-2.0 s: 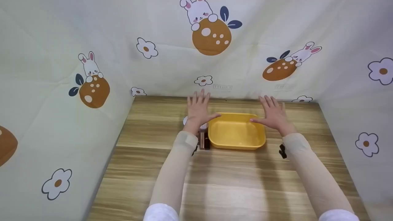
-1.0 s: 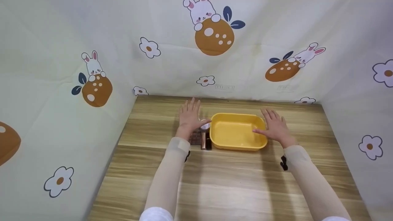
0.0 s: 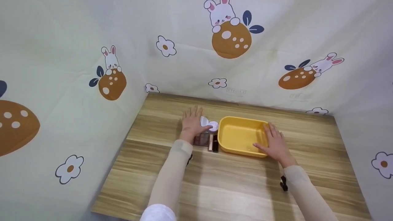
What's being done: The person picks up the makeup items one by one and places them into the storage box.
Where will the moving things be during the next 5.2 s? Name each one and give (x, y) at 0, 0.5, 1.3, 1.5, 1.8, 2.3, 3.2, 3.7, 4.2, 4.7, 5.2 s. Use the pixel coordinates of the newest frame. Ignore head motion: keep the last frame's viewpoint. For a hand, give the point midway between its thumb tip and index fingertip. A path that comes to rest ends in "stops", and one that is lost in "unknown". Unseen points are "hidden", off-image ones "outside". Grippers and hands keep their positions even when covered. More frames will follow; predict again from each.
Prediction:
small round pink-patterned jar: (213, 126) (213, 126) (213, 126) (213, 126) (213, 126) (213, 126) (214, 121) (217, 116) (222, 113) (229, 115) (234, 117)

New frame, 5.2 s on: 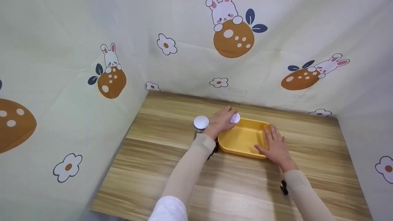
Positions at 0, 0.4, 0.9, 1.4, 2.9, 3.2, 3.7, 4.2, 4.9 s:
small round pink-patterned jar: (235, 118) (237, 120) (239, 122) (243, 126) (252, 133) (254, 134) (256, 135) (258, 135) (260, 134)
left hand: (234, 119) (236, 121) (239, 124) (243, 128) (252, 135) (254, 136) (256, 136) (257, 136) (260, 133)

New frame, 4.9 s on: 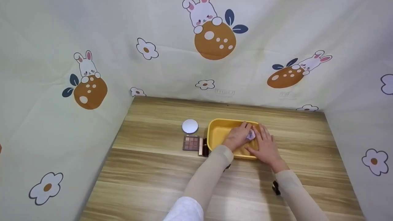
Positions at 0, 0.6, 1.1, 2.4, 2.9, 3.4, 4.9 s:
left hand: (249, 133) (248, 136) (237, 130) (193, 122) (189, 126) (186, 129) (193, 128)
right hand: (247, 139) (248, 138) (250, 138) (256, 138) stops

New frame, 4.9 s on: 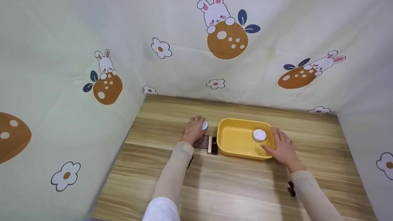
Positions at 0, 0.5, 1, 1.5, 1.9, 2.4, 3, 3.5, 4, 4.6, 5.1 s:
round white compact: (201, 125) (200, 123) (202, 116) (208, 113) (213, 112) (220, 113) (229, 116) (241, 124) (246, 130) (247, 133) (246, 135)
left hand: (202, 126) (202, 123) (204, 117) (210, 114) (215, 114) (221, 115) (229, 119) (242, 127) (247, 133) (248, 136) (248, 138)

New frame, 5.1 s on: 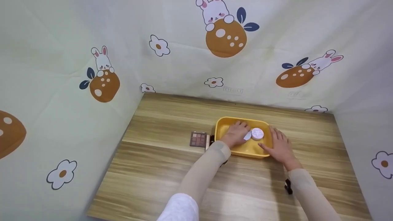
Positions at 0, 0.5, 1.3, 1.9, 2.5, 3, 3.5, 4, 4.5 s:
left hand: (246, 136) (245, 138) (245, 138) (247, 133) (232, 121) (217, 119) (208, 124) (204, 130) (207, 139)

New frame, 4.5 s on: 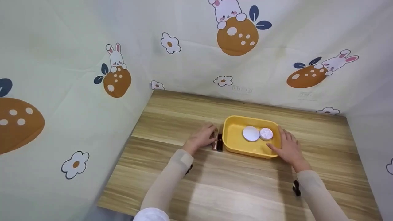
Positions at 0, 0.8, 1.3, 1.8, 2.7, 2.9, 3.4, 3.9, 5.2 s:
black lipstick tube: (220, 142) (220, 142) (220, 143) (220, 143) (219, 139) (219, 137) (216, 135) (217, 132) (241, 134)
left hand: (215, 137) (219, 144) (219, 144) (219, 144) (218, 140) (218, 138) (216, 135) (218, 133) (240, 135)

